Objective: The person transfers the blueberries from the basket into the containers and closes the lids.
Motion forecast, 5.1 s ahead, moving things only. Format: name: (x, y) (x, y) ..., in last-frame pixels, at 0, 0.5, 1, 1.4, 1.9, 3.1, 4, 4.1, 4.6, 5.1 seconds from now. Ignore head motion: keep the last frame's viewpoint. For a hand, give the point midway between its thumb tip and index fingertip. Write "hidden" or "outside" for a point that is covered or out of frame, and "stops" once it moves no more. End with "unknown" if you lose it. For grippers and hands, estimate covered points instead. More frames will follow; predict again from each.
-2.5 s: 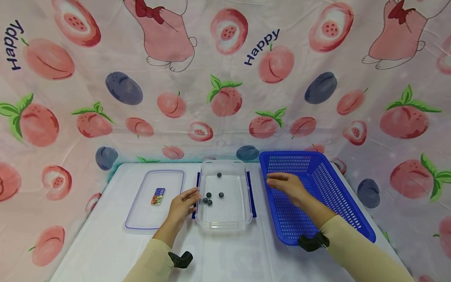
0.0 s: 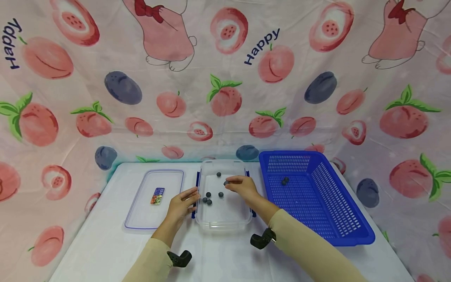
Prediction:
blueberry: (225, 183) (222, 186) (220, 192) (221, 197) (220, 202) stops
right hand: (227, 183) (223, 186) (222, 193) (223, 199) (223, 200) (289, 165) (288, 177) (288, 177) (287, 180) (290, 177)

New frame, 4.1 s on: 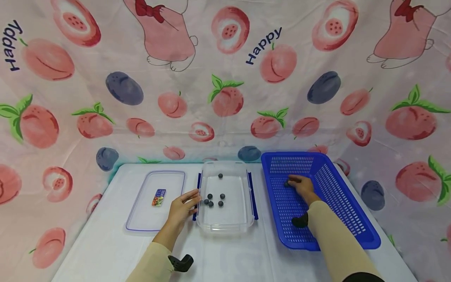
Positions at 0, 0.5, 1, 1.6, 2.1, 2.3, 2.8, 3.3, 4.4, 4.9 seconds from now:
blueberry: (288, 182) (289, 183) (291, 182) hidden hidden hidden (264, 181) (247, 184) (222, 196) (220, 198)
right hand: (290, 179) (290, 181) (293, 178) (289, 174) (285, 173) (279, 174) (266, 178) (248, 183) (224, 195) (221, 198)

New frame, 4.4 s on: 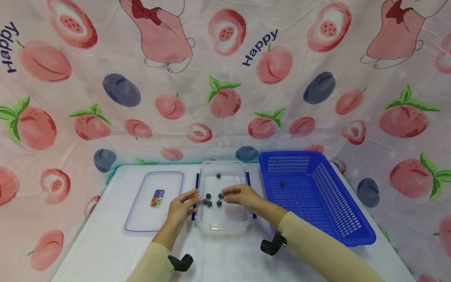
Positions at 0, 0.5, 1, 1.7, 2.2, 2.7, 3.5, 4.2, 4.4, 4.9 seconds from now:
right hand: (225, 195) (221, 198) (222, 200) (223, 201) (223, 197) (226, 182) (284, 169) (285, 183) stops

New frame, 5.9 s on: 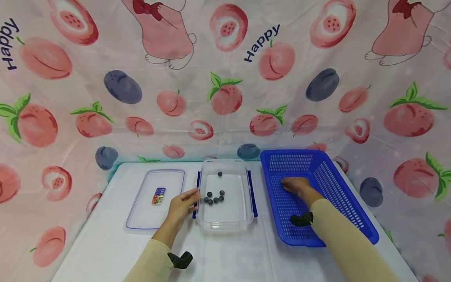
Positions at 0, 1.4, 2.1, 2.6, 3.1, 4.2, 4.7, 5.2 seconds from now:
blueberry: hidden (273, 183) (266, 183) (259, 183) (252, 184) (236, 188) (231, 192) (226, 193)
right hand: (283, 181) (274, 180) (269, 181) (263, 182) (254, 184) (240, 187) (234, 190) (227, 193)

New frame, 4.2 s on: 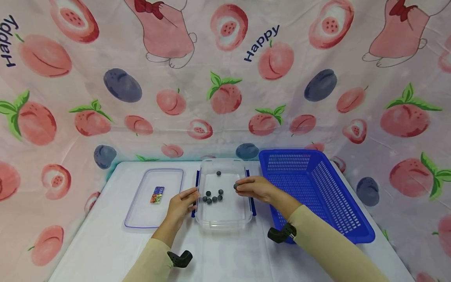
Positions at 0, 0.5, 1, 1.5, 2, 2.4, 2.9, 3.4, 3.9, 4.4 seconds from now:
blueberry: (235, 186) (230, 190) (225, 191) (221, 194) (218, 201) (206, 210) stops
left hand: (200, 191) (200, 191) (200, 191) (200, 191) (200, 191) (200, 191) (187, 189) (131, 201) (129, 207) (131, 209)
right hand: (239, 185) (233, 188) (227, 191) (223, 195) (222, 197) (222, 193) (208, 183) (167, 216) (172, 214) (179, 204)

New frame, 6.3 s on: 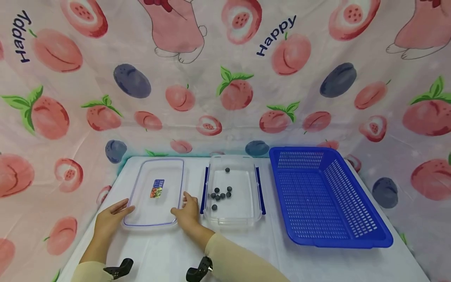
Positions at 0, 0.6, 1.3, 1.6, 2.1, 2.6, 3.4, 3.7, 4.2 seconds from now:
clear plastic lid with blue trim: (156, 192) (152, 193) (162, 193) (173, 192) (196, 189) (216, 188) (229, 185) stops
left hand: (133, 203) (130, 208) (138, 208) (149, 206) (174, 199) (193, 198) (207, 194) stops
right hand: (179, 200) (178, 200) (190, 201) (201, 200) (224, 198) (242, 197) (255, 194) (258, 195) (259, 196)

